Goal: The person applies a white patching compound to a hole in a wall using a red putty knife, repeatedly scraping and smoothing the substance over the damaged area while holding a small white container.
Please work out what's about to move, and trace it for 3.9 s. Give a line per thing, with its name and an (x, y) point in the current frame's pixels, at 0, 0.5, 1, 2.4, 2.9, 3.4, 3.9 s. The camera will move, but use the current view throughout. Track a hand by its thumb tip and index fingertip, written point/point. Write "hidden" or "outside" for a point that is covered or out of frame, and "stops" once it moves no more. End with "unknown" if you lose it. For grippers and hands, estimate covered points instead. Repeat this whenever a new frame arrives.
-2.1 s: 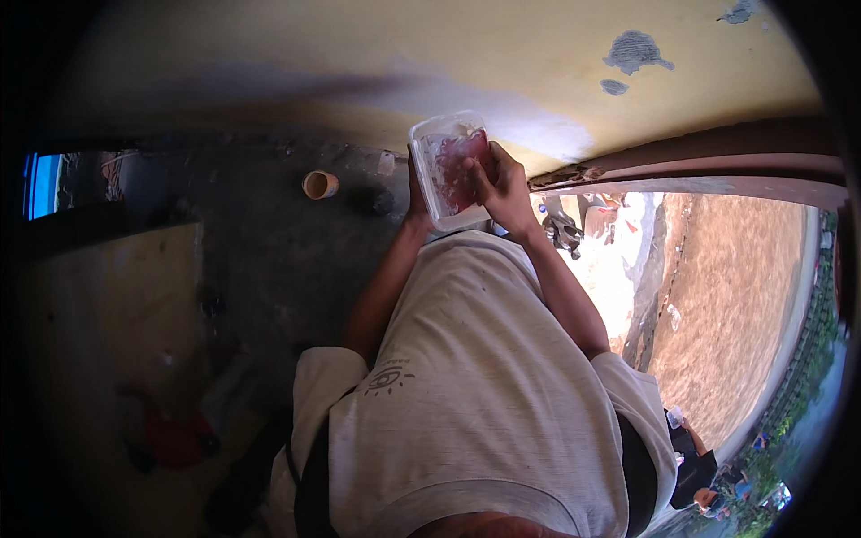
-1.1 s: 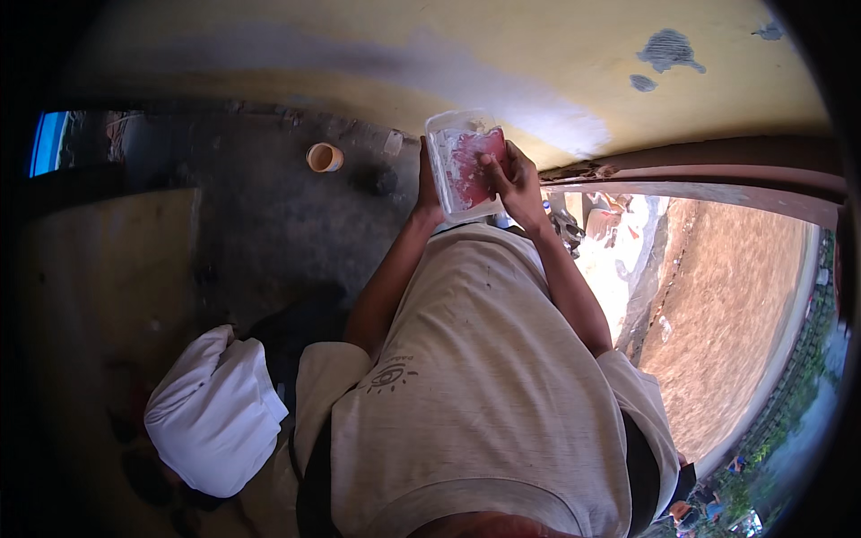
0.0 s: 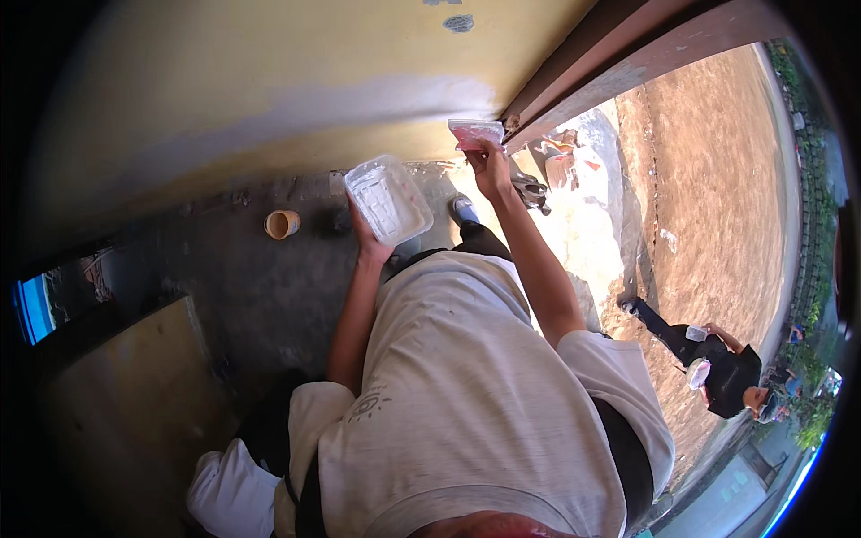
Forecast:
small white plastic container: (387, 200) (391, 196) (399, 198) (403, 192) (399, 193) stops
red putty knife: (475, 134) (474, 112) (464, 112) (476, 120) (466, 133) (468, 128) (486, 123)
left hand: (351, 192)/(382, 175) (353, 192)/(384, 171) (363, 204)/(384, 176) (368, 192)/(390, 169) (363, 196)/(385, 169) (359, 195)/(382, 170) (356, 190)/(385, 168)
right hand: (481, 139)/(472, 136) (479, 128)/(468, 123) (460, 120)/(452, 116) (477, 127)/(466, 124) (482, 146)/(473, 139) (471, 142)/(459, 133) (501, 143)/(494, 138)

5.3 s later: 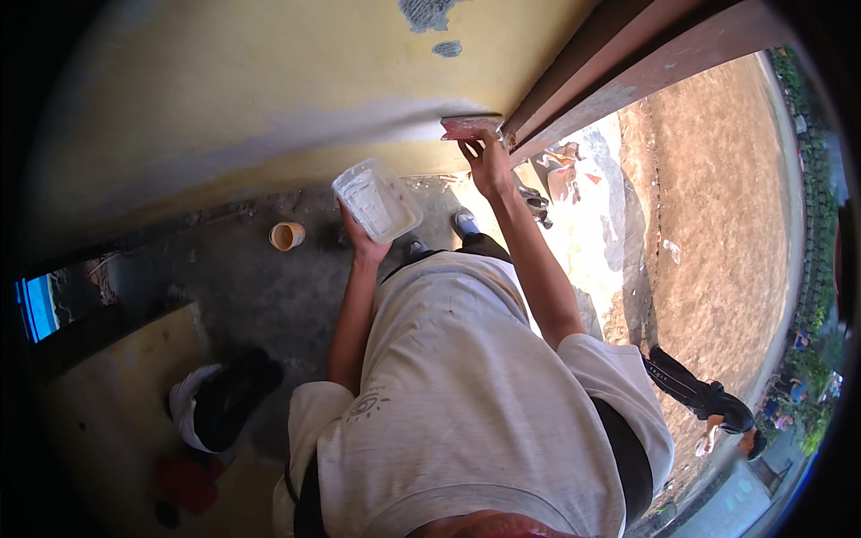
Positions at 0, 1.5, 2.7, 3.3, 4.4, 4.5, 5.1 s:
small white plastic container: (377, 202) (390, 188) (368, 189) (373, 192) (364, 195) stops
red putty knife: (470, 128) (398, 183) (469, 146) (479, 146) (493, 133) (490, 130) (485, 149)
left hand: (345, 195)/(370, 176) (350, 164)/(403, 154) (333, 178)/(364, 163) (337, 182)/(369, 168) (328, 184)/(362, 172) stops
right hand: (475, 132)/(467, 127) (402, 167)/(399, 166) (478, 151)/(475, 150) (477, 159)/(482, 154) (484, 138)/(501, 124) (475, 134)/(495, 120) (478, 158)/(491, 143)

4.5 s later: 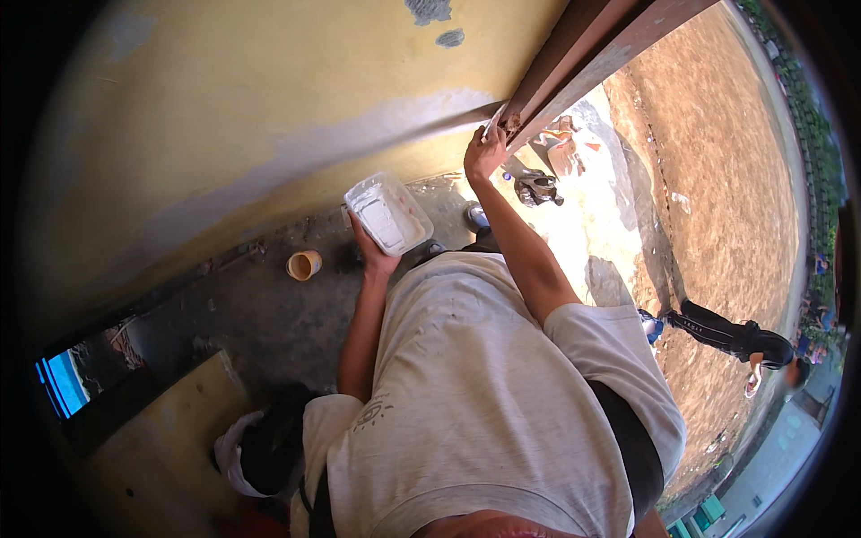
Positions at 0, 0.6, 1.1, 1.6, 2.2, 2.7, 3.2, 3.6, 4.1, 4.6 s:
red putty knife: (494, 122) (493, 142) (497, 128) (459, 131) (499, 132) (493, 128) (463, 144) (501, 118) (429, 123) (504, 119)
right hand: (480, 130)/(496, 112) (488, 152)/(497, 135) (490, 139)/(497, 125) (457, 144)/(464, 129) (495, 142)/(499, 138) (483, 135)/(487, 139) (464, 158)/(464, 149) (496, 131)/(500, 129) (427, 148)/(433, 125) (500, 136)/(506, 120)

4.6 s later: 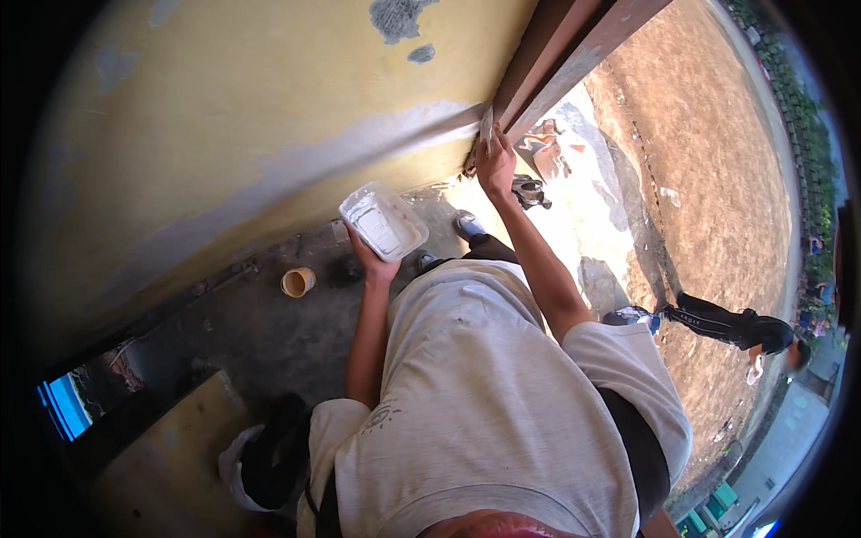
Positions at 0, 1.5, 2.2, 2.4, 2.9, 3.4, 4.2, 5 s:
red putty knife: (487, 126) (430, 149) (405, 139) (467, 144) (477, 122) (459, 143) (428, 155) (411, 162)
left hand: (349, 219)/(373, 201) (341, 220)/(367, 199) (345, 222)/(365, 203) (345, 222)/(366, 203) (343, 221)/(365, 204) (345, 220)/(368, 203) (348, 219)/(370, 200) (340, 238)/(360, 216)
right hand: (484, 143)/(489, 127) (434, 167)/(436, 143) (416, 165)/(421, 140) (465, 163)/(467, 145) (460, 134)/(474, 120) (454, 160)/(457, 149) (434, 173)/(434, 164) (421, 180)/(419, 166)

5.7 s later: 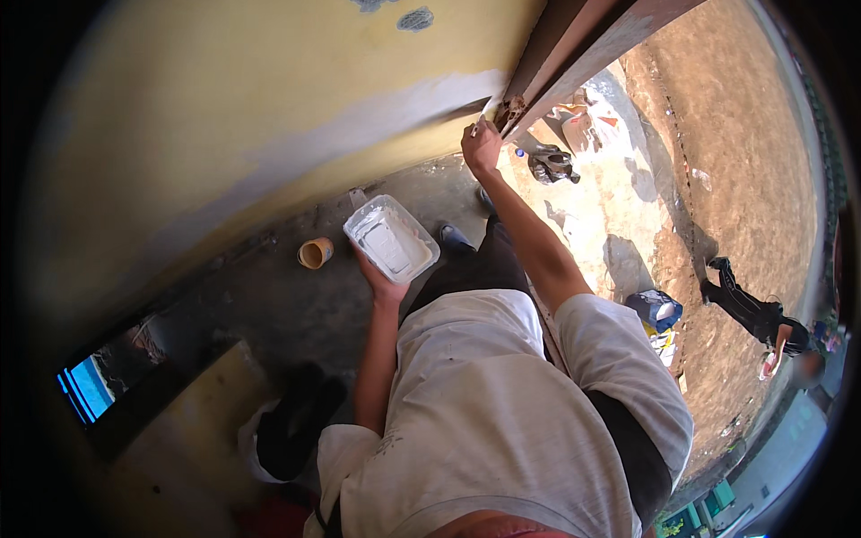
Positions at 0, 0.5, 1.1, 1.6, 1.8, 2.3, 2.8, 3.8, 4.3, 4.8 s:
small white plastic container: (391, 239) (378, 256) (380, 256) (376, 258) (377, 252) (374, 245) (378, 245) (375, 243) (386, 238) (368, 245)
red putty knife: (487, 112) (468, 135) (364, 143) (493, 98) (440, 102) (515, 117) (381, 159) (417, 182) (394, 236) (408, 198)
left hand: (353, 239)/(378, 216) (348, 258)/(367, 236) (347, 261)/(368, 237) (342, 265)/(362, 237) (342, 261)/(361, 232) (340, 255)/(358, 228) (341, 253)/(363, 224) (336, 251)/(357, 221) (331, 239)/(373, 201) (324, 255)/(358, 217)
right hand: (469, 128)/(477, 118) (466, 151)/(469, 137) (385, 160)/(383, 138) (489, 112)/(494, 112) (425, 127)/(433, 119) (505, 135)/(508, 131) (399, 180)/(395, 161) (432, 190)/(437, 182) (397, 226)/(408, 219) (431, 191)/(431, 195)

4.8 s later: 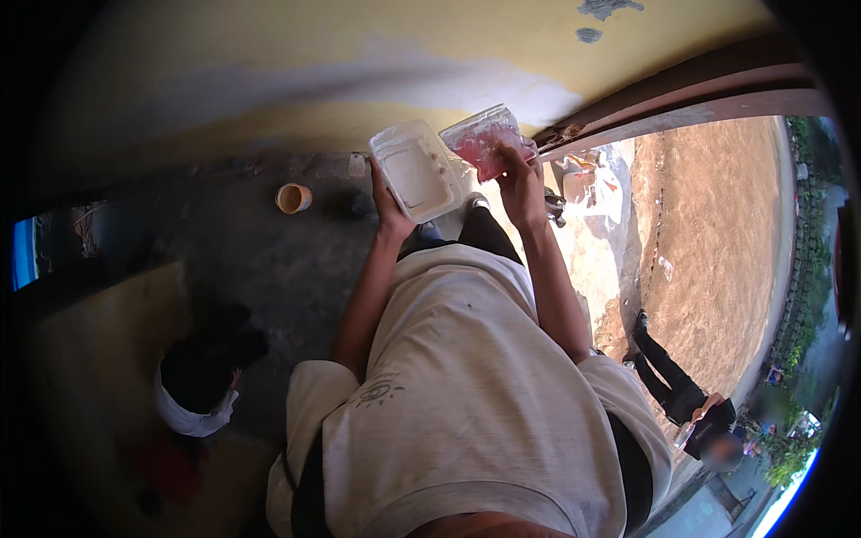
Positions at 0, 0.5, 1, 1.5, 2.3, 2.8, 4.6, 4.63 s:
small white plastic container: (416, 171) (410, 155) (423, 146) (419, 153) (395, 147) (397, 145) (409, 145) (411, 144)
red putty knife: (484, 141) (511, 84) (508, 131) (543, 70) (553, 95) (501, 119) (524, 66) (532, 59)
left hand: (371, 159)/(417, 144) (370, 145)/(408, 130) (382, 138)/(414, 122) (381, 144)/(408, 128) (359, 134)/(389, 123) (360, 131)/(389, 120) (374, 138)/(402, 120) (375, 138)/(404, 120)
right hand: (507, 145)/(505, 147) (537, 87)/(528, 88) (521, 140)/(510, 133) (570, 91)/(559, 85) (573, 110)/(562, 106) (510, 127)/(506, 123) (542, 88)/(534, 77) (557, 80)/(545, 70)

